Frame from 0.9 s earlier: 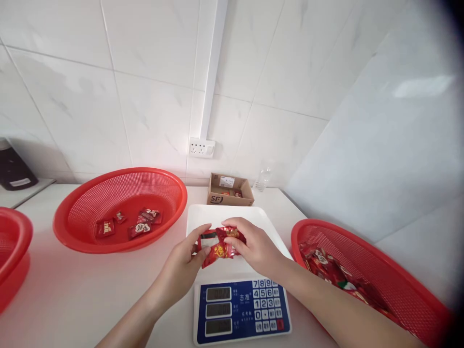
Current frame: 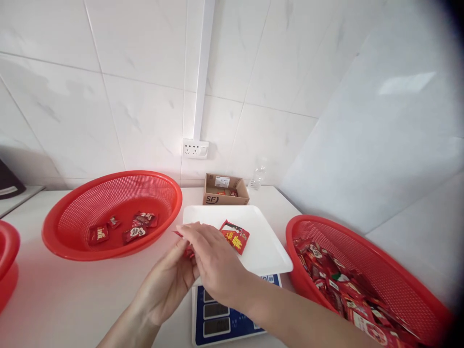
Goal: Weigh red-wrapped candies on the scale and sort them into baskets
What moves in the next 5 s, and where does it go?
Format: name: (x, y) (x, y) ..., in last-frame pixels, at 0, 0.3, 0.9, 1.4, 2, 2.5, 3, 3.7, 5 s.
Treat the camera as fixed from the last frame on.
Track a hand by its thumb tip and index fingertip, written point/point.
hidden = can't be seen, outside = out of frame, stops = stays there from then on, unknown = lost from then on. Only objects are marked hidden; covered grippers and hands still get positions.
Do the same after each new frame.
red snack packet with yellow lettering: (207, 247) (207, 247) (208, 247) (208, 247) (208, 247) (204, 247) (221, 246) stops
red snack packet with yellow lettering: (234, 236) (234, 236) (240, 235) (240, 234) (240, 234) (240, 234) (238, 231) (243, 235) (270, 231)
dark red square candy packet: (186, 242) (174, 238) (160, 230) (162, 230) (162, 229) (158, 228) (162, 228) (174, 236) (176, 235)
left hand: (191, 233)/(202, 225) (179, 228)/(181, 230) (164, 223)/(165, 223) (165, 223)/(167, 222) (165, 221)/(167, 222) (162, 221)/(164, 220) (168, 222)/(168, 221) (182, 233)/(182, 229) (184, 233)/(184, 228)
right hand: (193, 250)/(174, 229) (211, 251)/(208, 221) (250, 236)/(241, 223) (252, 224)/(250, 214) (253, 225)/(301, 185) (214, 262)/(202, 247) (239, 239)/(232, 223) (250, 248)/(243, 232) (235, 258)/(221, 246)

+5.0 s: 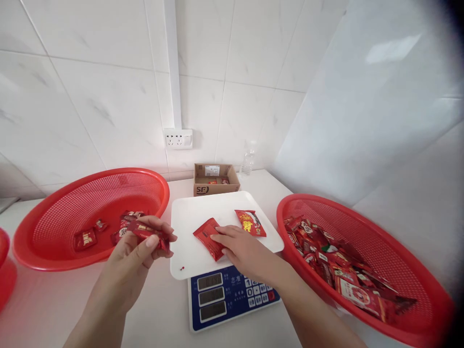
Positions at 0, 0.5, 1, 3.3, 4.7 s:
red snack packet with yellow lettering: (210, 238) (217, 216) (214, 210) stops
red snack packet with yellow lettering: (250, 222) (250, 222) (236, 223) stops
dark red square candy packet: (149, 235) (158, 238) (203, 238) (209, 241) (225, 246)
left hand: (160, 232)/(162, 225) (175, 238)/(171, 228) (207, 245)/(200, 231) (169, 267)/(169, 250) (231, 250)/(232, 237)
right hand: (225, 246)/(210, 236) (231, 216)/(226, 203) (238, 230)/(231, 216) (307, 225)/(306, 230) (253, 276)/(240, 250)

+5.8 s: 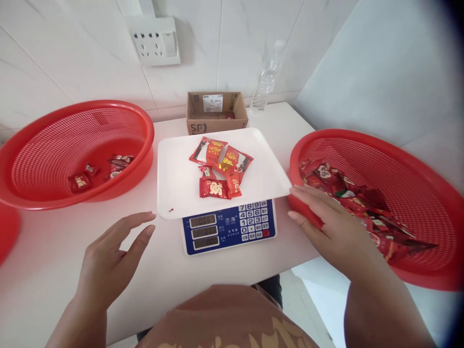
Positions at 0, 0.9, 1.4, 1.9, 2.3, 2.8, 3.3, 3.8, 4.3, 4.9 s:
red snack packet with yellow lettering: (209, 151) (209, 151) (209, 151) (209, 151) (209, 151) (209, 151) (205, 155) (197, 162) stops
dark red square candy packet: (213, 189) (209, 189) (206, 192) (248, 234) (277, 196) (242, 177) (239, 161) (260, 160) (276, 170) hidden
small red candy with white label: (207, 173) (207, 173) (207, 173) (207, 173) (207, 173) (207, 173) (207, 173) (207, 173) (207, 173) (196, 183)
small orange-red candy: (233, 186) (233, 186) (233, 186) (233, 186) (233, 186) (219, 189) (220, 190) (220, 190) (220, 190) (224, 188)
left hand: (149, 226)/(149, 217) (208, 194)/(208, 183) (205, 199)/(206, 183) (247, 249)/(244, 221) (230, 181)/(220, 148) (218, 194)/(214, 175) (216, 181)/(208, 162) (169, 166)/(177, 144) (74, 181)/(124, 162) (201, 213)/(208, 186)
right hand: (293, 211)/(288, 191) (285, 213)/(280, 193) (285, 213)/(279, 193) (255, 240)/(239, 195) (265, 196)/(260, 181) (236, 175)/(229, 162) (232, 162)/(229, 149) (258, 157)/(257, 144) (277, 163)/(276, 152) (237, 209)/(206, 202)

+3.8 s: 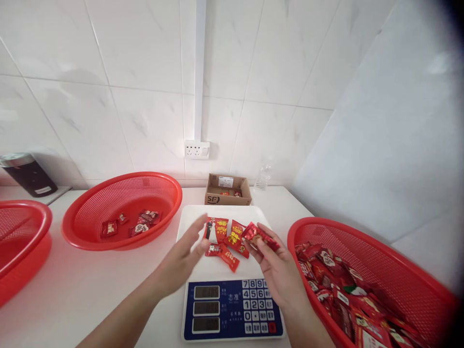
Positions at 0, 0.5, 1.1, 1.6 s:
dark red square candy packet: (261, 238) (273, 249) hidden hidden
left hand: (202, 232)/(204, 214) (138, 230)/(166, 220) (215, 276)/(221, 252) (226, 281)/(228, 256)
right hand: (259, 235)/(259, 224) (273, 243)/(273, 233) (242, 281)/(216, 268) (247, 268)/(230, 246)

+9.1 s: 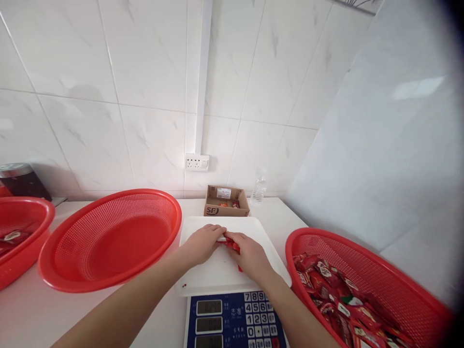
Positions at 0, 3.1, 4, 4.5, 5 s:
red snack packet with yellow lettering: (222, 238) (150, 230) stops
red snack packet with yellow lettering: (233, 245) (150, 244) stops
flat red and gold patterned packet: hidden hidden (325, 252) (228, 242) (210, 256)
long red candy bar: hidden hidden (333, 246) (248, 240) (235, 251)
small red candy with gold end: hidden hidden hidden (235, 226) (215, 232)
right hand: (230, 246)/(222, 234) (293, 258)/(303, 250) (325, 252)/(326, 243) (242, 241)/(241, 225) (237, 243)/(236, 218)

